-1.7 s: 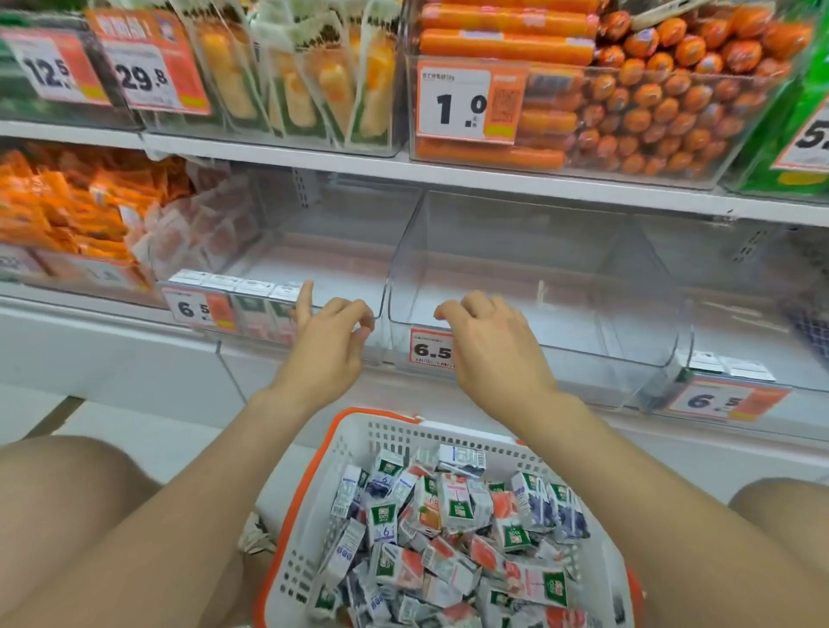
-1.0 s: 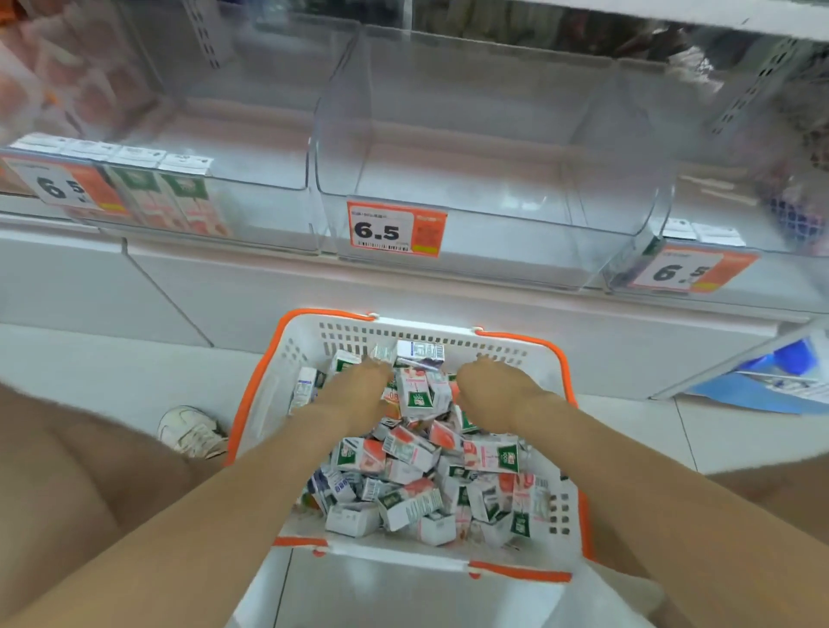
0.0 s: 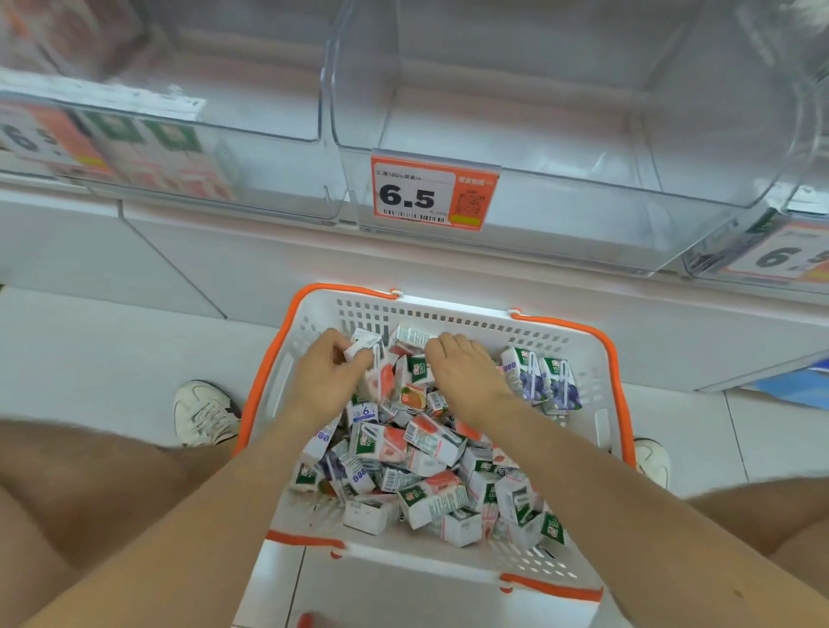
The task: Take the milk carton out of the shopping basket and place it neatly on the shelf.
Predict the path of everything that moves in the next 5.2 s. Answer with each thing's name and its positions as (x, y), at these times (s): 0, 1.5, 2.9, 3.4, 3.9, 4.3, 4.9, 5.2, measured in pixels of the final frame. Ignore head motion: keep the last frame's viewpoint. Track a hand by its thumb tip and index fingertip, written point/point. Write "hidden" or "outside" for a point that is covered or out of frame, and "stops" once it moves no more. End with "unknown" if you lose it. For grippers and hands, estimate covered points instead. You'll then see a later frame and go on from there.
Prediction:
pink peach drink carton: (372, 365) outside (236, 150) stops
purple grape drink carton: hidden (370, 88) outside outside outside stops
left hand: (367, 355)/(352, 362) outside (784, 255)/outside (747, 278)/(808, 220) (549, 372)/(566, 385) (449, 452)/(473, 446) (512, 467)/(519, 420) (505, 456)/(510, 427)
right hand: (467, 385)/(434, 355) (329, 65)/outside outside outside (679, 392)/(653, 419) (572, 439)/(568, 449) (568, 413)/(547, 350) (570, 414)/(558, 358)

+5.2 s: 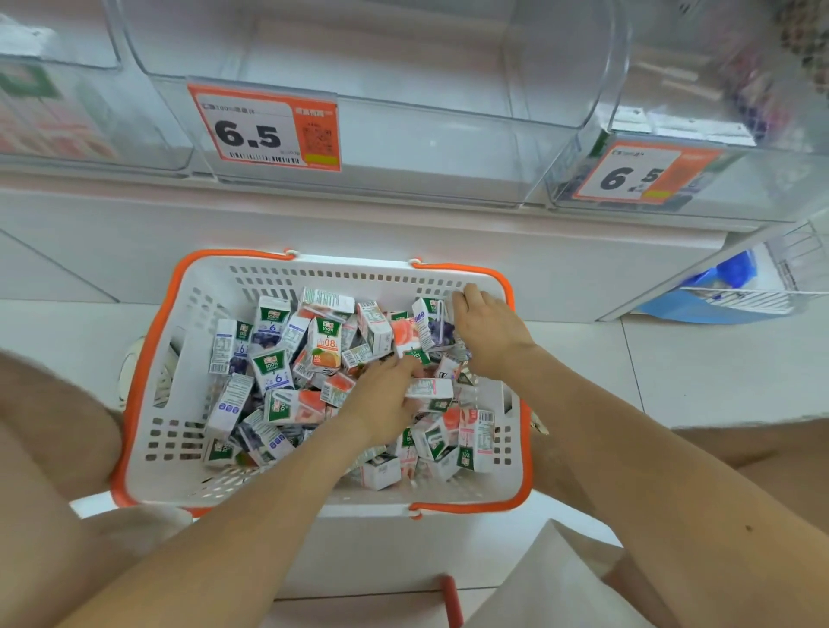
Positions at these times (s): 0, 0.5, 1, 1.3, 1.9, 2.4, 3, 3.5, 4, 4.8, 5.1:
pink peach drink carton: (427, 390) (402, 319) (466, 232) (549, 173) (582, 168) (577, 131) outside outside (120, 80) (134, 116) (134, 116)
purple grape drink carton: (460, 315) (465, 277) (600, 191) outside (766, 151) (811, 138) outside hidden hidden hidden hidden
left hand: (418, 401)/(421, 373) (402, 330)/(391, 315) (492, 223)/(473, 182) (587, 169)/(577, 112) (613, 173)/(612, 129) (613, 102)/(622, 63) outside outside outside (130, 256)/(131, 253) (227, 374)/(232, 376)
right hand: (476, 353)/(462, 303) (483, 340)/(459, 241) (585, 116)/(616, 106) outside (796, 140)/(746, 115) (751, 5)/(699, 4) outside outside outside (180, 266)/(185, 263) (336, 359)/(346, 373)

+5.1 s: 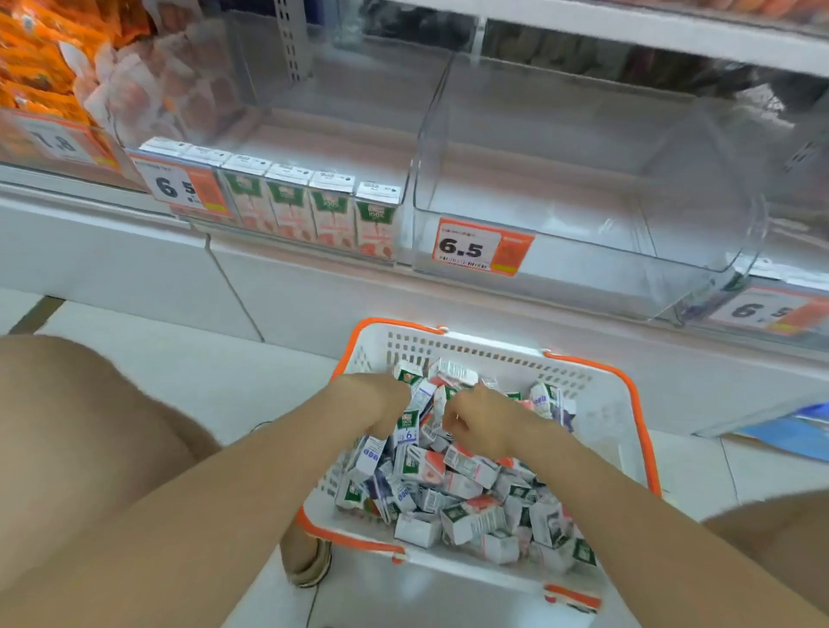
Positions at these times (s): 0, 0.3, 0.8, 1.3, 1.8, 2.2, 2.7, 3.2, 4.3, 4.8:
purple grape drink carton: (407, 429) (407, 429) (413, 433) (416, 343) (253, 188) (256, 248) (266, 234) (415, 220) outside outside
pink peach drink carton: (471, 466) (471, 466) (468, 448) (470, 357) (308, 147) (192, 97) (154, 124) (144, 99) hidden hidden
left hand: (373, 419)/(376, 422) (374, 427)/(406, 402) (406, 426)/(407, 418) (424, 318)/(442, 309) (256, 155)/(240, 161) (247, 225)/(234, 221) (256, 208)/(250, 204) (409, 169)/(400, 176) (739, 308)/(781, 289) (725, 307)/(792, 287)
right hand: (463, 424)/(470, 438) (465, 482)/(465, 446) (481, 469)/(477, 434) (464, 324)/(464, 330) (313, 161)/(342, 106) (201, 102)/(209, 70) (202, 118)/(187, 114) (427, 204)/(422, 161) outside outside

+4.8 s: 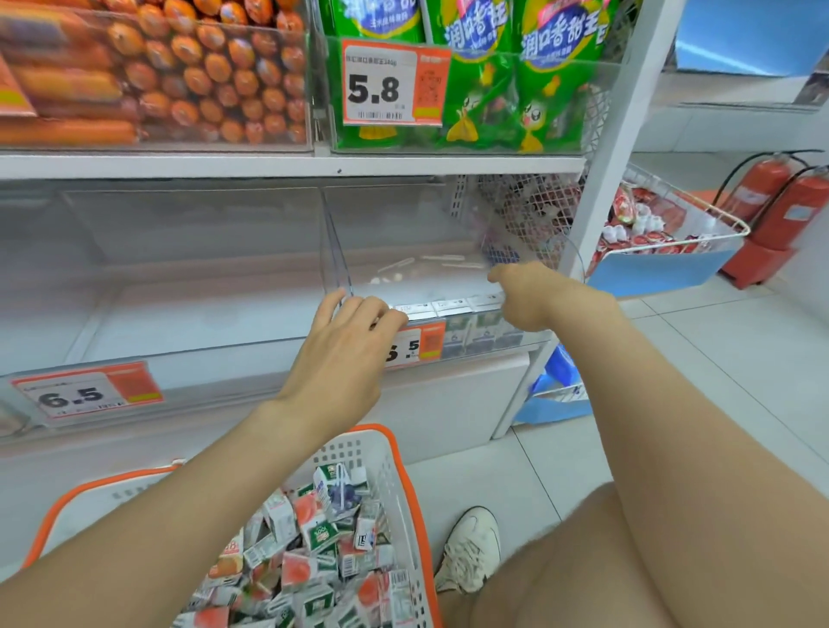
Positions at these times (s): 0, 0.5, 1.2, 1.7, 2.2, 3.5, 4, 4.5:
pink peach drink carton: hidden hidden hidden (255, 611) (207, 498) (434, 347) (426, 351) (328, 406)
purple grape drink carton: (335, 488) (335, 488) (335, 488) (306, 516) (255, 475) (542, 285) (546, 313) (545, 323)
left hand: (359, 358)/(396, 325) (256, 516)/(265, 523) outside outside/(268, 582) (206, 516)/(188, 478) (425, 365)/(432, 337) (430, 362)/(430, 327) (344, 399)/(337, 350)
right hand: (515, 301)/(497, 280) (315, 514)/(319, 532) (340, 520)/(325, 482) (318, 533)/(334, 466) (222, 499)/(245, 438) (574, 289)/(540, 273) (568, 308)/(542, 302) (338, 356)/(338, 358)

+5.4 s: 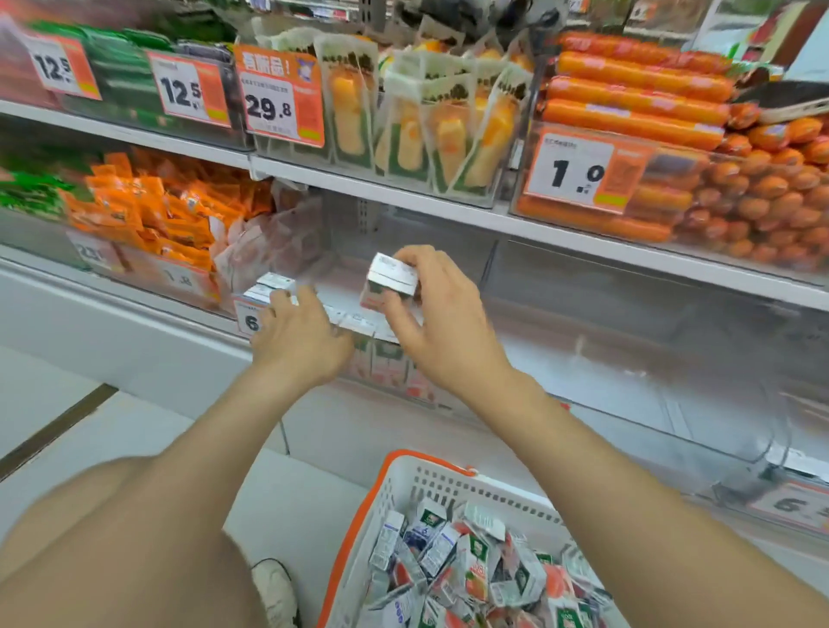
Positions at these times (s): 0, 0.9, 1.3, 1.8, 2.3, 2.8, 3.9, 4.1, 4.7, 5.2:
pink peach drink carton: (390, 284) (304, 292) stops
purple grape drink carton: hidden hidden hidden hidden (408, 579) (422, 474) (329, 384) (329, 381) (482, 401) (754, 417)
pink peach drink carton: (432, 622) (432, 622) (432, 622) (432, 622) (422, 617) (469, 497) (344, 284) (328, 302) (340, 303) (340, 303)
left hand: (343, 335)/(310, 301) (354, 356)/(333, 351) (395, 580)/(386, 585) unknown
right hand: (392, 297)/(395, 271) (376, 342)/(369, 354) (490, 593)/(494, 608) unknown

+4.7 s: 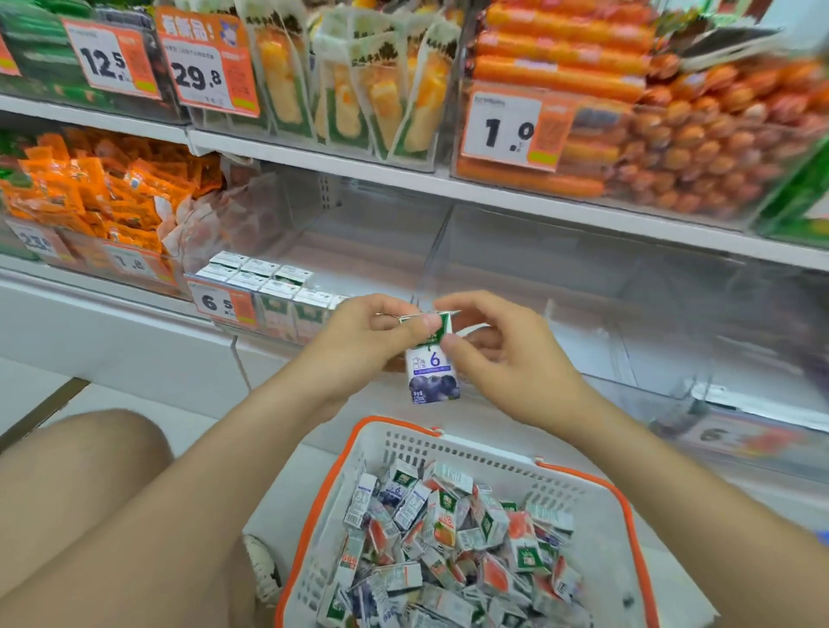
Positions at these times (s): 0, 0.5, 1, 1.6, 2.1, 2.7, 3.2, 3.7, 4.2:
purple grape drink carton: (430, 361) (676, 358) (728, 348) (696, 375) (720, 385) stops
orange-print drink carton: hidden hidden hidden hidden hidden hidden (457, 581) (484, 490) (403, 386)
pink peach drink carton: (500, 578) (500, 578) (500, 578) (500, 578) (500, 578) (500, 578) (507, 581) (538, 499) (471, 401)
left hand: (432, 322)/(420, 320) (651, 334)/(655, 332) (662, 404)/(676, 382) (615, 415)/(713, 377) (549, 478)/(560, 485) (442, 606)/(477, 594) (470, 565)/(473, 548) (500, 464)/(492, 454) (423, 373)/(414, 344)
right hand: (448, 340)/(437, 311) (714, 326)/(692, 335) (746, 349)/(737, 317) (724, 385)/(679, 368) (632, 527)/(653, 550) outside (533, 624)/(534, 588) (537, 465)/(526, 464) (468, 376)/(462, 343)

